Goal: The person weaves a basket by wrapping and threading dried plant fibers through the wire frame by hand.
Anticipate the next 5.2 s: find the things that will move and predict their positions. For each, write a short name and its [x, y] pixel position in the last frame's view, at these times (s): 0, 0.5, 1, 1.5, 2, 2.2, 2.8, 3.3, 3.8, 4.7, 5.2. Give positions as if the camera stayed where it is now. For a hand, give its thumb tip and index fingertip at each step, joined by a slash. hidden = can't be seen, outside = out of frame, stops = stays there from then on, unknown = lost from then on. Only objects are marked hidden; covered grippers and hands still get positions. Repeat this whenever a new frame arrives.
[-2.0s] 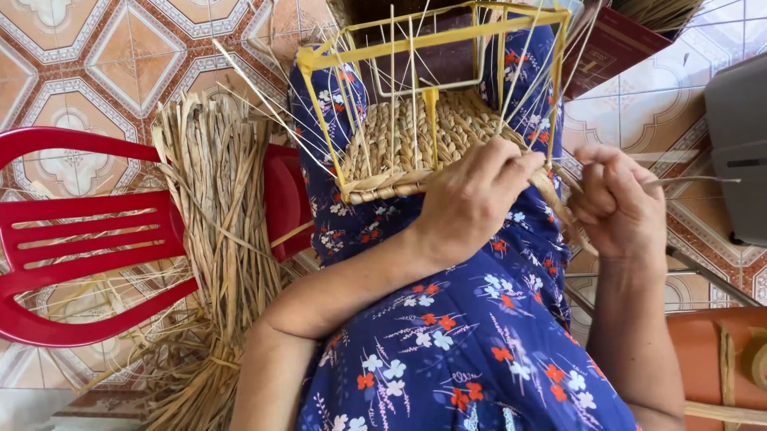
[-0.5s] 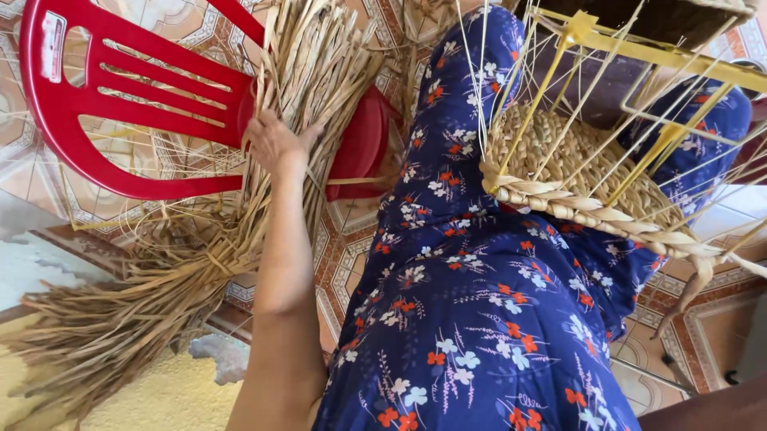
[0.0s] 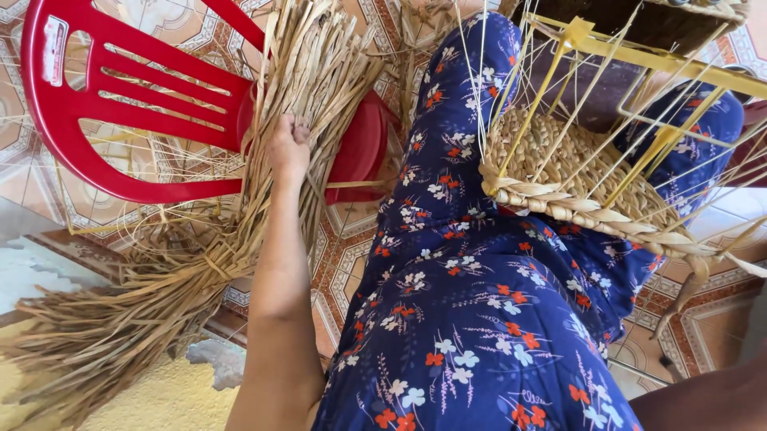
yellow wire-frame basket with woven base: [611, 141] [611, 141] [611, 141] [611, 141] [611, 141] [611, 141] [611, 141] [616, 109] [591, 107] [593, 108] [586, 109]
dried plant fiber strand: hidden [298, 101] [468, 172] [561, 228] [583, 225] [607, 212] outside outside [718, 218] outside outside
left hand: [300, 130]/[299, 124] [306, 109]/[298, 106] [417, 185]/[431, 186] [485, 233]/[500, 247] [537, 244]/[543, 232] [606, 248]/[608, 202] [685, 237]/[704, 219] [741, 225]/[754, 220] [726, 192]/[726, 191] [727, 206]/[734, 195] [725, 216]/[724, 200]

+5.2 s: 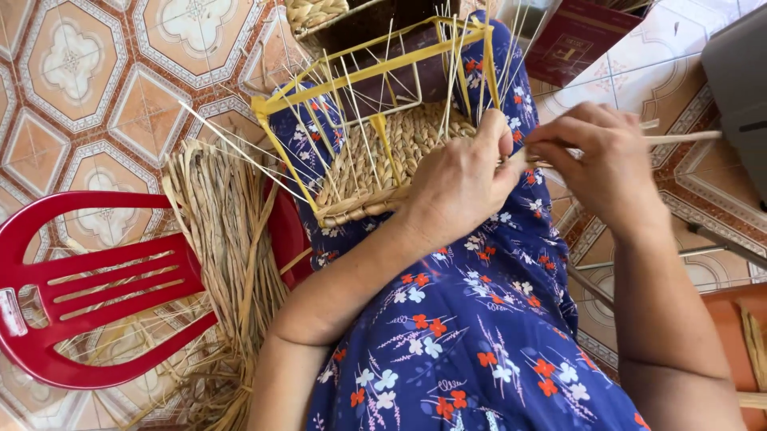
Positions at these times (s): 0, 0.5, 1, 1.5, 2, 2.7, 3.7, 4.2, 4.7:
yellow wire-frame basket with woven base: [383, 125] [329, 105] [438, 89] [436, 104] [435, 106] [428, 112] [443, 105] [433, 109] [441, 100]
dried plant fiber strand: [623, 144] [478, 53] [391, 110] [396, 168] [381, 132] [441, 181] [439, 137] [442, 168] [473, 175]
left hand: [516, 153]/[503, 143] [426, 67]/[414, 66] [284, 175]/[276, 167] [320, 195]/[325, 183] [327, 187]/[330, 182] [345, 199]/[347, 189] [372, 183]/[366, 177] [348, 176]/[347, 176] [373, 172]/[373, 168]
right hand: [534, 152]/[538, 143] [516, 177]/[516, 157] [637, 116]/[580, 86] [579, 115]/[566, 96] [508, 171]/[513, 144] [416, 184]/[404, 173] [405, 165]/[396, 152] [387, 187]/[374, 181] [404, 154]/[410, 148]

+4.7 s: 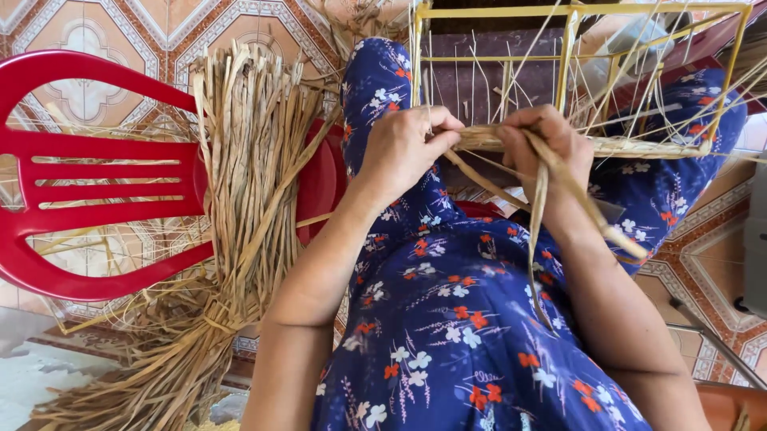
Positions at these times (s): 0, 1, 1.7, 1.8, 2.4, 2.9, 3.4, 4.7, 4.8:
dried plant fiber strand: [563, 174] [568, 161] [511, 182] [492, 169] [493, 170] [507, 185] [507, 192] [518, 191] [519, 191]
dried plant fiber strand: [282, 189] [282, 189] [282, 189] [282, 189] [282, 189] [282, 189] [268, 199] [551, 120] [553, 119]
left hand: [457, 136]/[456, 132] [455, 120]/[459, 110] [465, 133]/[457, 128] [460, 125]/[455, 122] [483, 127]/[484, 121] [473, 108]/[472, 98] [303, 154]/[292, 143] [485, 126]/[481, 108] [485, 123]/[484, 105]
right hand: [498, 129]/[506, 125] [569, 175]/[540, 171] [520, 147]/[507, 117] [507, 142]/[493, 127] [504, 129]/[519, 126] [516, 146]/[527, 147] [541, 193]/[543, 180] unknown

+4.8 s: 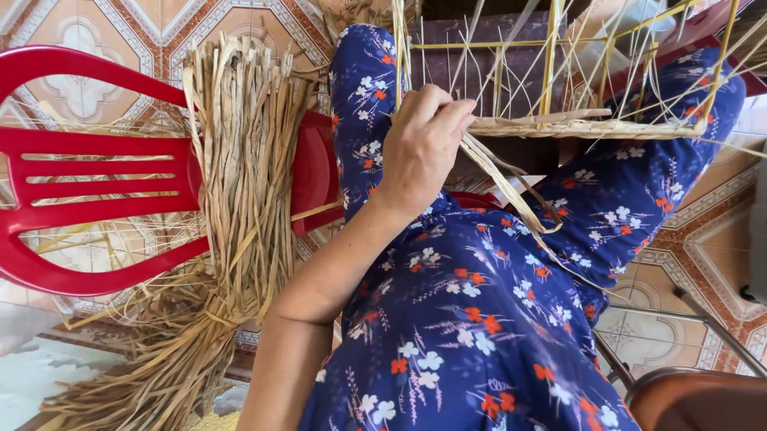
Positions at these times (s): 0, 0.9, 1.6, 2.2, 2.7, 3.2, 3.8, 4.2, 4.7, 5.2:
yellow wire-frame basket with woven base: [551, 66] [556, 72] [557, 75] [558, 77] [552, 78] [552, 81] [557, 74] [553, 75] [551, 79] [552, 82]
dried plant fiber strand: [509, 189] [507, 191] [483, 167] hidden hidden hidden hidden hidden hidden hidden
dried plant fiber strand: [539, 119] [601, 199] [581, 170] [586, 119] [591, 119] [593, 118] [611, 136] [606, 133] [612, 141] [611, 118]
left hand: [473, 119]/[472, 101] [457, 160]/[458, 153] [476, 116]/[463, 108] [486, 129]/[479, 120] [481, 123]/[482, 115] [493, 132]/[497, 130] [488, 135]/[488, 104] [499, 129]/[501, 118] [500, 133]/[500, 115] [506, 134]/[501, 124]

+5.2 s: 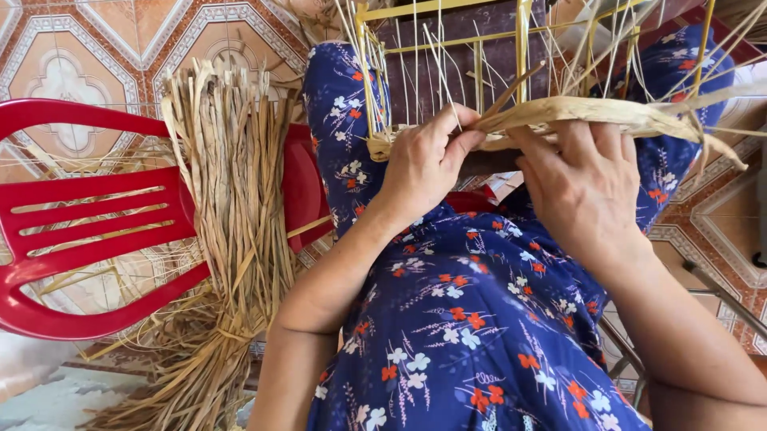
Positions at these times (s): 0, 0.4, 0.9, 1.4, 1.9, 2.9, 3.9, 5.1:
dried plant fiber strand: [575, 110] [570, 110] [570, 111] [609, 94] [636, 154] [616, 159] [592, 180] [550, 171]
left hand: [480, 130]/[475, 121] [479, 129]/[469, 121] [479, 130]/[471, 121] [482, 123]/[479, 108] [500, 133]/[501, 123] [498, 120]/[495, 114] [510, 128]/[503, 119] [499, 106]/[493, 110]
right hand: [517, 160]/[512, 132] [500, 229]/[512, 211] [596, 186]/[581, 173] [573, 111]/[554, 118] [527, 115]/[526, 105] [491, 181]/[495, 163] [543, 193]/[550, 166] [527, 88]/[526, 49]

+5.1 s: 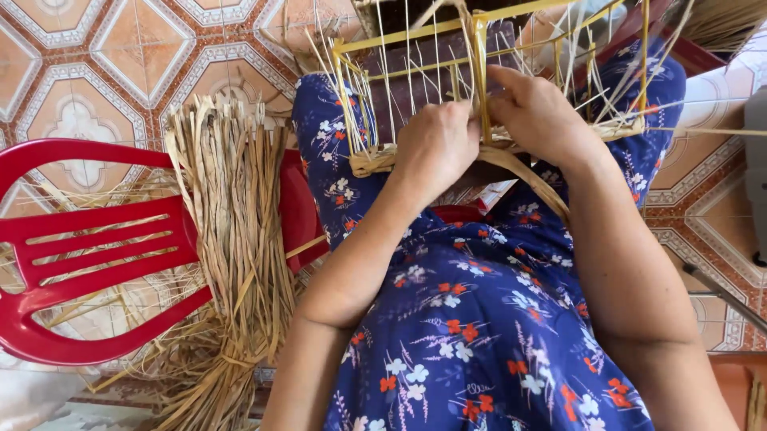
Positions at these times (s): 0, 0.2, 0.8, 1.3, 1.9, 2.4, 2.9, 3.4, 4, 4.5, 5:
yellow wire-frame basket with woven base: [484, 86] [482, 85] [484, 74] [486, 81] [485, 76] [474, 79] [475, 75] [478, 80] [474, 82] [476, 78] [461, 78]
dried plant fiber strand: [527, 175] [526, 176] [535, 168] [538, 194] [548, 203] [527, 186] [508, 183] [605, 213] [588, 136] [618, 123] [572, 219]
left hand: [473, 116]/[468, 120] [469, 130]/[472, 137] [483, 158]/[478, 111] [479, 149]/[481, 134] [486, 149]/[487, 145] [491, 141]/[480, 136] [474, 150]/[486, 139] [486, 145]/[488, 135] [489, 142]/[492, 131] [485, 143]/[491, 125] [483, 118]/[480, 110]
right hand: [498, 97]/[494, 61] [486, 91]/[477, 58] [577, 54]/[576, 22] [603, 151]/[618, 154] [685, 180]/[667, 184] [541, 175]/[529, 161] [518, 202]/[514, 184] [536, 206]/[536, 193] [534, 176]/[545, 134] [539, 127]/[530, 101] [546, 155]/[529, 141]

